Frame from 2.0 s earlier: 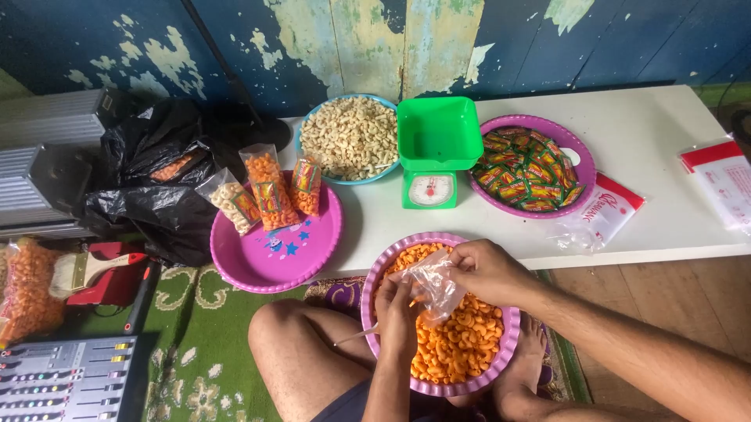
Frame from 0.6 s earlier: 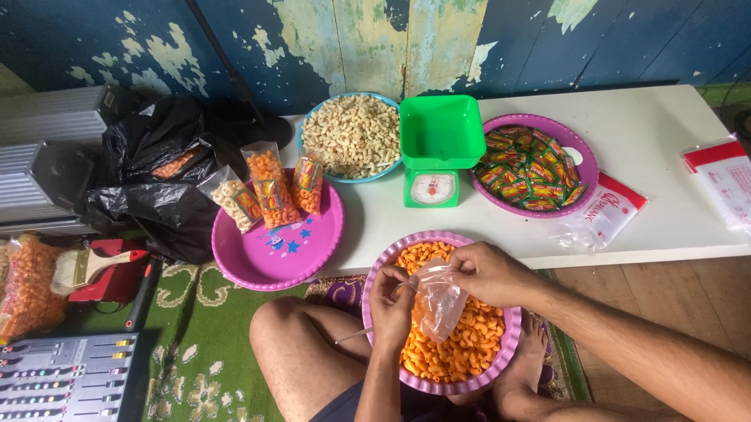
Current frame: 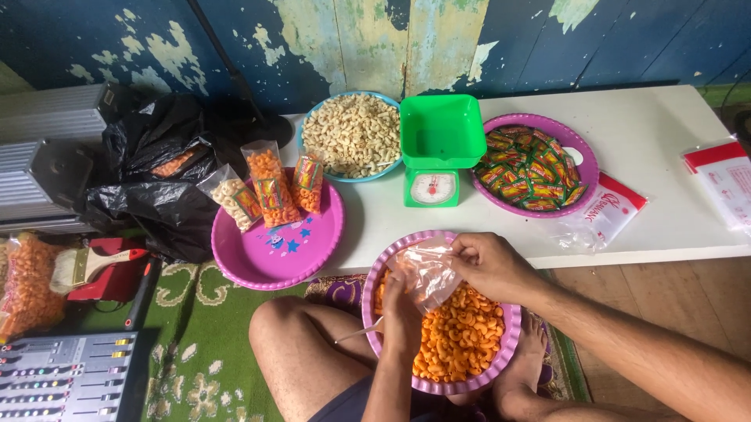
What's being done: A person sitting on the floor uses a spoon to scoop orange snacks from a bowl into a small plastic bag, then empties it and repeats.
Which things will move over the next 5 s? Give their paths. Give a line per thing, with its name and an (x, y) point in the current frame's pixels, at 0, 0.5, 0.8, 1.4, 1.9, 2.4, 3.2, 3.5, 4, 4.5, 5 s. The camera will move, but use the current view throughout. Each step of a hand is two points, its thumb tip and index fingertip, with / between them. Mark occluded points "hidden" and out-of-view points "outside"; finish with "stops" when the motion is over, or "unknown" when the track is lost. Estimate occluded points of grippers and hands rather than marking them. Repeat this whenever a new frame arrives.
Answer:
small clear plastic bag: (427, 275) (424, 277) (434, 288) (433, 281) (437, 283) (440, 284) (431, 288) (419, 284) (345, 285) (312, 294) (339, 283)
white plastic spoon: (359, 333) (359, 333) (359, 333) (359, 333) (359, 333) (359, 333) (359, 333) (359, 333) (359, 333) (384, 290) (406, 253)
left hand: (400, 278)/(415, 260) (402, 275)/(411, 263) (411, 276)/(426, 268) (430, 286)/(407, 273) (426, 290)/(417, 282) (434, 290)/(425, 281) (407, 278)/(423, 267) (391, 281)/(405, 268) (319, 284)/(326, 270) (284, 291)/(292, 277) (325, 279)/(333, 272)
right hand: (451, 263)/(451, 267) (448, 255)/(447, 261) (448, 276)/(446, 268) (451, 279)/(451, 274) (454, 279)/(456, 276) (463, 281)/(460, 267) (445, 275)/(446, 269) (463, 285)/(444, 270) (460, 288)/(448, 279) (368, 340)/(373, 330) (421, 272)/(418, 269)

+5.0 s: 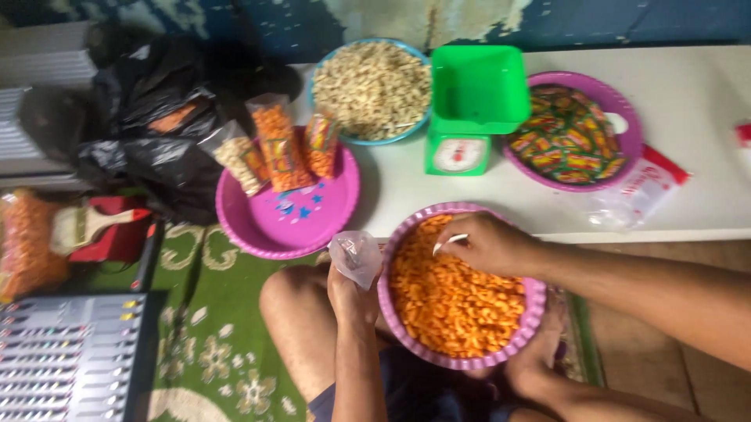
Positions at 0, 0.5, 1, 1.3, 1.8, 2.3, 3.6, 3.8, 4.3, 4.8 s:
small clear plastic bag: (356, 258) (431, 250) (435, 258) (438, 258) (439, 260) (427, 258) (449, 258) (441, 257) (425, 257) (430, 258)
white plastic spoon: (449, 241) (534, 232) (548, 237) (548, 244) (550, 243) (542, 242) (541, 255) (554, 244) (537, 238) (540, 241)
left hand: (341, 252)/(349, 246) (409, 246)/(412, 235) (410, 249)/(420, 240) (410, 246)/(422, 238) (412, 250)/(421, 242) (399, 249)/(410, 241) (421, 251)/(430, 241) (416, 250)/(426, 243) (394, 245)/(409, 242) (398, 244)/(415, 240)
right hand: (446, 252)/(442, 248) (515, 240)/(509, 234) (527, 244)/(522, 242) (536, 250)/(530, 249) (538, 246)/(535, 249) (525, 246)/(520, 244) (498, 251)/(482, 244) (507, 246)/(498, 235) (521, 243)/(516, 237) (526, 247)/(519, 242)

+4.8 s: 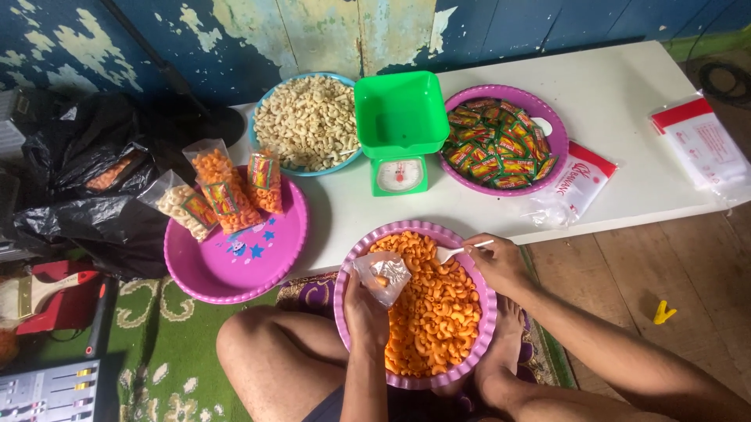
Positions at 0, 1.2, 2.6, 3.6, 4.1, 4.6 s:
small clear plastic bag: (383, 277) (385, 277) (369, 287) stops
white plastic spoon: (462, 249) (426, 247) (453, 249) (460, 246) (462, 239) (450, 241)
left hand: (348, 268)/(367, 261) (353, 271)/(368, 260) (360, 279)/(365, 264) (353, 271)/(375, 263) stops
right hand: (471, 251)/(464, 248) (442, 254)/(430, 245) (464, 253)/(456, 244) (474, 251)/(467, 242) (479, 241)/(470, 232) (464, 244)/(456, 236)

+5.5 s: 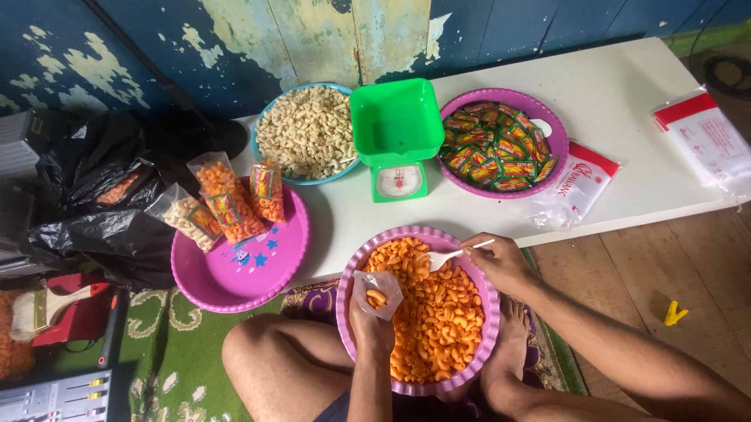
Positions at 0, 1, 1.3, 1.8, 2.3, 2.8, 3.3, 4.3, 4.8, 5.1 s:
small clear plastic bag: (378, 293) (391, 291) (392, 286) (396, 284) (400, 274) (397, 273) (402, 276) (372, 281) (364, 294) (375, 298)
white plastic spoon: (458, 252) (405, 276) (410, 277) (415, 276) (424, 262) (423, 261) (428, 258) (456, 242) (465, 253) (467, 253)
left hand: (356, 280)/(374, 271) (371, 291)/(376, 276) (360, 282)/(382, 269) (375, 278)/(392, 268) (382, 279)/(388, 264) (394, 279)/(395, 269) (401, 285)/(395, 265) (340, 282)/(362, 272) (360, 282)/(369, 261) (337, 275)/(365, 279)
right hand: (469, 257)/(461, 249) (420, 281)/(411, 278) (426, 283)/(418, 279) (429, 281)/(423, 278) (437, 271)/(433, 263) (439, 271)/(435, 261) (447, 266)/(441, 259) (464, 246)/(463, 232) (473, 253)/(466, 243) (480, 254)/(471, 247)

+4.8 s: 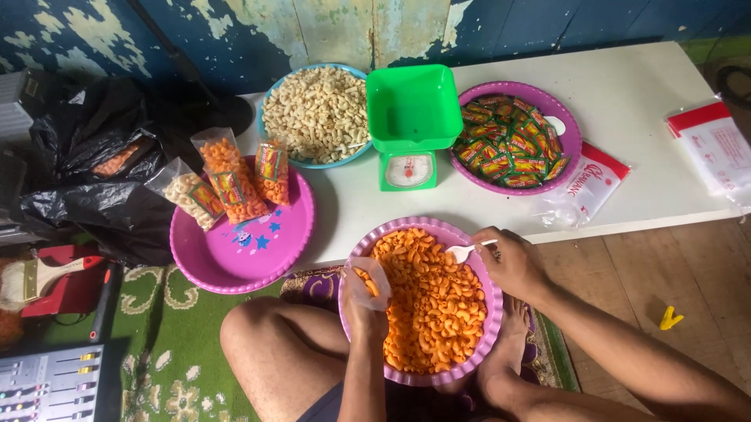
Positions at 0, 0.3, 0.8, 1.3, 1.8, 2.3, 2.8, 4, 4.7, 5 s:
small clear plastic bag: (368, 284) (379, 288) (378, 288) (379, 289) (384, 286) (384, 287) (385, 288) (384, 290) (393, 278) (400, 275)
white plastic spoon: (471, 249) (473, 249) (483, 242) (472, 260) (477, 255) (474, 263) (478, 261) (476, 257) (424, 267) (428, 269)
left hand: (366, 271)/(375, 251) (342, 263)/(369, 269) (343, 265)/(368, 272) (347, 267)/(373, 270) (351, 261)/(376, 268) (353, 259)/(376, 267) (351, 261)/(375, 272) (349, 262)/(374, 274) (357, 268)/(372, 263) (368, 265)/(386, 266)
right hand: (479, 250)/(473, 239) (486, 251)/(478, 243) (498, 243)/(489, 232) (481, 261)/(473, 250) (487, 252)/(481, 242) (490, 258)/(482, 251) (494, 255)/(486, 249) (492, 253)/(485, 245) (439, 267)/(424, 257) (442, 270)/(430, 258)

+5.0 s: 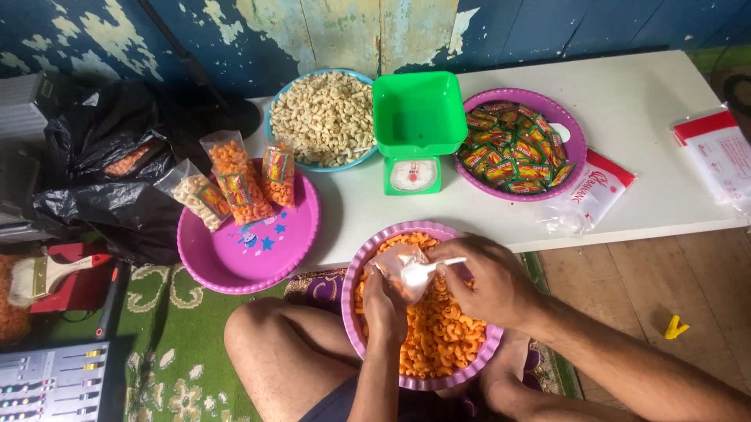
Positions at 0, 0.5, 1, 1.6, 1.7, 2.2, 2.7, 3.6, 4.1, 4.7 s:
small clear plastic bag: (402, 273) (414, 277) (419, 282) (388, 275) (390, 273) (391, 272) (391, 272) (416, 277) (422, 283) (388, 274)
white plastic spoon: (431, 267) (438, 260) (436, 254) (476, 260) (474, 267) (482, 260) (469, 251) (433, 244) (432, 260) (469, 227)
left hand: (370, 263)/(389, 265) (378, 269)/(395, 260) (378, 269)/(407, 259) (351, 264)/(366, 252) (354, 260)/(369, 255) (353, 253)/(366, 257) (355, 255)/(366, 257) (376, 262)/(402, 252) (386, 268)/(413, 258) (351, 265)/(373, 250)
right hand: (445, 268)/(432, 256) (453, 262)/(443, 252) (448, 261)/(445, 246) (487, 250)/(474, 242) (480, 259)/(475, 252) (488, 260)/(483, 248) (483, 247)/(480, 232) (450, 246)/(442, 234) (448, 264)/(443, 251) (484, 226)/(477, 216)

